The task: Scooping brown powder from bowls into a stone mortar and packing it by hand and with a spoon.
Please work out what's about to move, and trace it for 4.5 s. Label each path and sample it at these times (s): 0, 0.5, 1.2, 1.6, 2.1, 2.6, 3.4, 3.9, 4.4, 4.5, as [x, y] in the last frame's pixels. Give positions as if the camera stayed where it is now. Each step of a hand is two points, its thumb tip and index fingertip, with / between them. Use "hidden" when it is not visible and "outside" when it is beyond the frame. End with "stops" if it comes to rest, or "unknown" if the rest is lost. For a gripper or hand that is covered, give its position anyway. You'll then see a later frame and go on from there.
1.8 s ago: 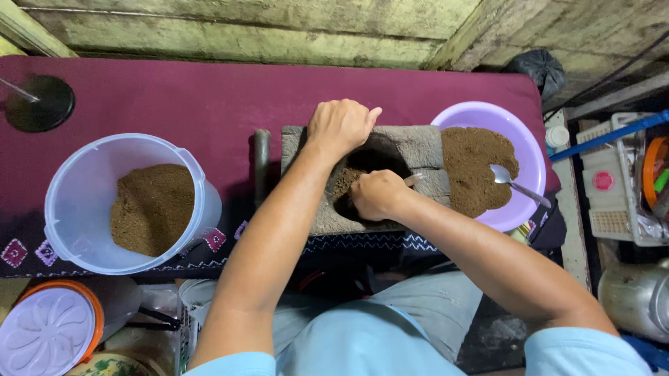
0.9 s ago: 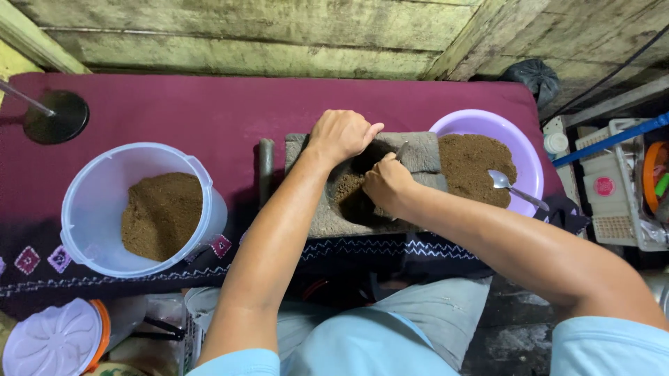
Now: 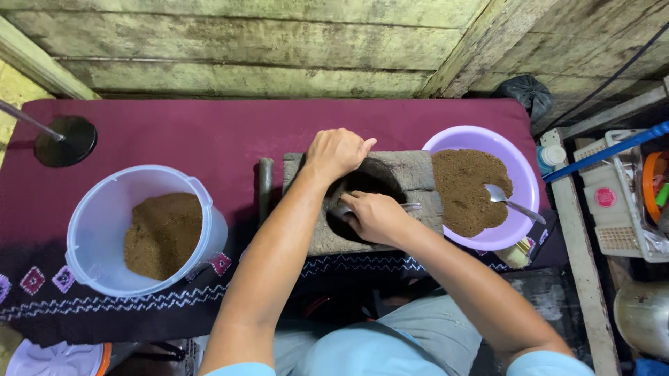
metal spoon: [376, 210] [376, 208] [381, 197] [359, 191] [355, 191] [359, 199] [405, 185] [407, 193] [392, 202] [385, 194]
right hand: [350, 219]/[340, 199] [354, 219]/[339, 198] [366, 197]/[358, 192] [345, 210]/[354, 210] [342, 214]/[340, 211] [351, 233]/[355, 229] [363, 210]/[373, 204] [379, 216]/[386, 214] [353, 219]/[363, 212] [358, 207]/[362, 196]

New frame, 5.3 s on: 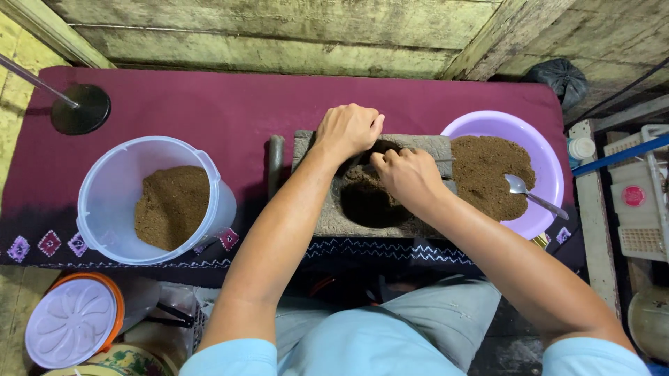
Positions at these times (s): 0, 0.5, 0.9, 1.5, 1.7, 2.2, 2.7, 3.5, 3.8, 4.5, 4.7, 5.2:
metal spoon: [406, 165] [395, 173] [399, 169] [395, 165] [388, 163] [387, 167] [373, 173] [394, 177] [400, 178] [416, 166] [408, 175] [400, 178]
left hand: [380, 120]/[369, 128] [378, 113]/[368, 125] [378, 113]/[368, 123] [380, 112]/[368, 125] [380, 110]/[368, 125] [381, 108]/[368, 123] [382, 109]/[365, 121] [388, 141]/[367, 138] stops
right hand: [380, 165]/[385, 165] [385, 171]/[383, 170] [385, 162]/[383, 161] [374, 165]/[377, 160] [364, 168]/[368, 172] [374, 167]/[375, 167] [363, 198]/[374, 202] [370, 167]/[380, 174] [381, 175]/[386, 183] [390, 168]/[397, 169] [386, 169]/[390, 170] [382, 177]/[385, 178]

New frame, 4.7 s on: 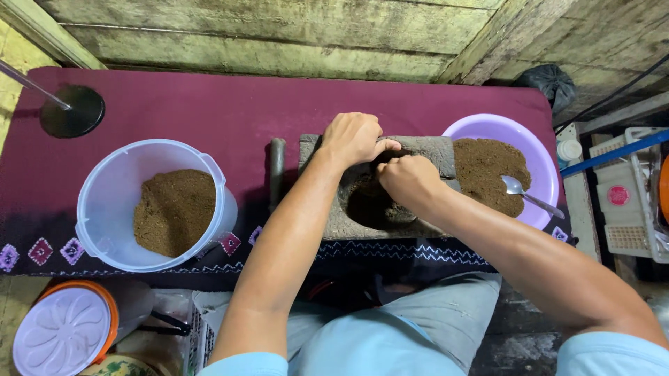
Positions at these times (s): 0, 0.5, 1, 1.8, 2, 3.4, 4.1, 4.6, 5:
metal spoon: [412, 178] [402, 181] [415, 182] [422, 191] [432, 184] [428, 185] [421, 177] [408, 169] [403, 171]
left hand: [394, 146]/[371, 143] [395, 146]/[371, 143] [396, 145]/[372, 140] [395, 147]/[368, 144] [396, 147]/[368, 145] [395, 147]/[367, 145] [396, 142]/[368, 145] [388, 128]/[369, 143] [387, 129]/[368, 141]
right hand: [390, 172]/[394, 173] [385, 180]/[386, 181] [392, 175]/[397, 176] [398, 191]/[407, 199] [410, 183]/[405, 176] [403, 174]/[407, 186] [392, 169]/[397, 178] [379, 160]/[384, 166] [373, 169]/[376, 174]

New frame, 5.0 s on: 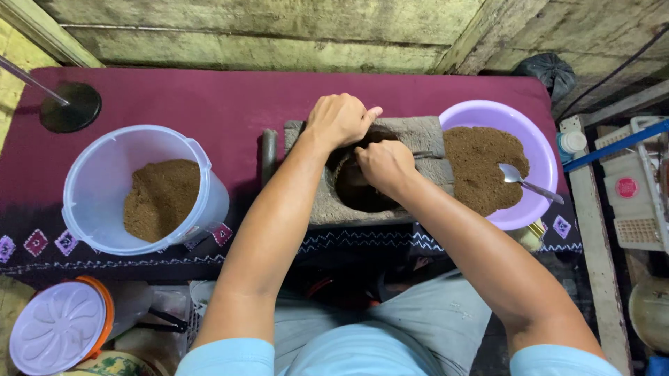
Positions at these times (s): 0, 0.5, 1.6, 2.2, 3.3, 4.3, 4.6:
metal spoon: [395, 157] [396, 158] [391, 160] [378, 161] [411, 164] [407, 151] [403, 153]
right hand: [364, 155]/[368, 161] [372, 146]/[377, 156] [368, 168]/[378, 174] [356, 161]/[367, 168] [387, 167]/[394, 175] [379, 149]/[395, 162] [374, 154]/[386, 165]

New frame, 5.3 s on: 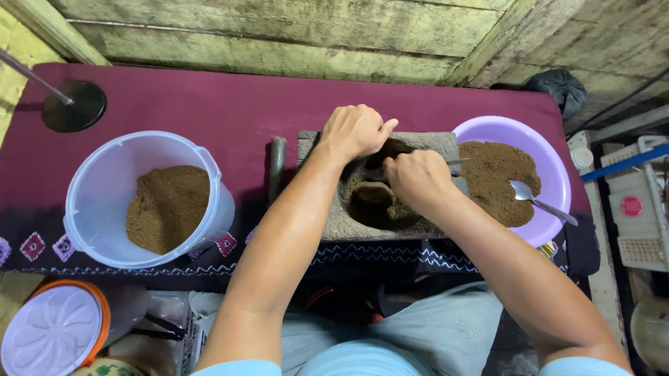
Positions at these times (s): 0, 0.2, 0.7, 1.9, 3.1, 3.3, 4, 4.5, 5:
metal spoon: [418, 168] [411, 180] [416, 178] [425, 186] [408, 176] [425, 175] [411, 179] [412, 173] [397, 178]
right hand: [395, 165]/[402, 173] [387, 173]/[392, 181] [392, 178]/[404, 189] [395, 203]/[404, 203] [386, 166]/[386, 164] [400, 173]/[399, 171] [389, 171]/[393, 176] [386, 183]/[388, 184] [373, 179]/[381, 182]

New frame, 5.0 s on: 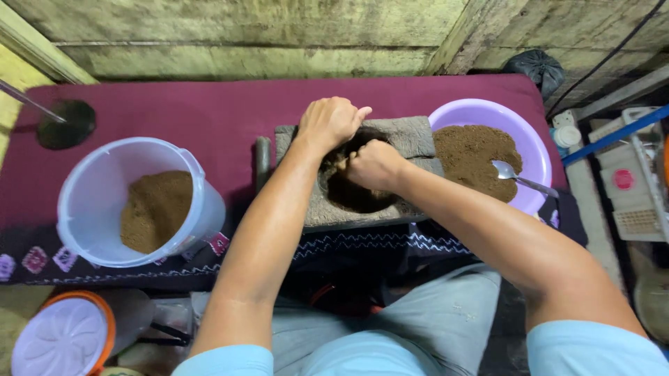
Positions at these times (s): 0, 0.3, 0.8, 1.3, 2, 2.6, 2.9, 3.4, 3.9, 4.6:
metal spoon: [372, 164] [388, 157] [368, 158] [399, 159] [402, 161] [403, 161] [402, 161] [384, 166] [384, 174] [379, 174]
left hand: [364, 112]/[346, 123] [363, 111]/[345, 123] [361, 111]/[344, 123] [340, 87]/[345, 88] [361, 204]/[355, 173] [340, 200]/[339, 202] [364, 110]/[355, 112] [385, 119]/[366, 136] [371, 92]/[371, 117] [380, 129]/[369, 130]
right hand: [350, 168]/[358, 169] [368, 159]/[379, 167] [348, 169]/[360, 169] [379, 159]/[374, 157] [376, 162]/[383, 162] [377, 161]/[383, 159] [375, 162]/[380, 160] [371, 163]/[370, 172] [362, 173]/[371, 183] [361, 170]/[370, 172]

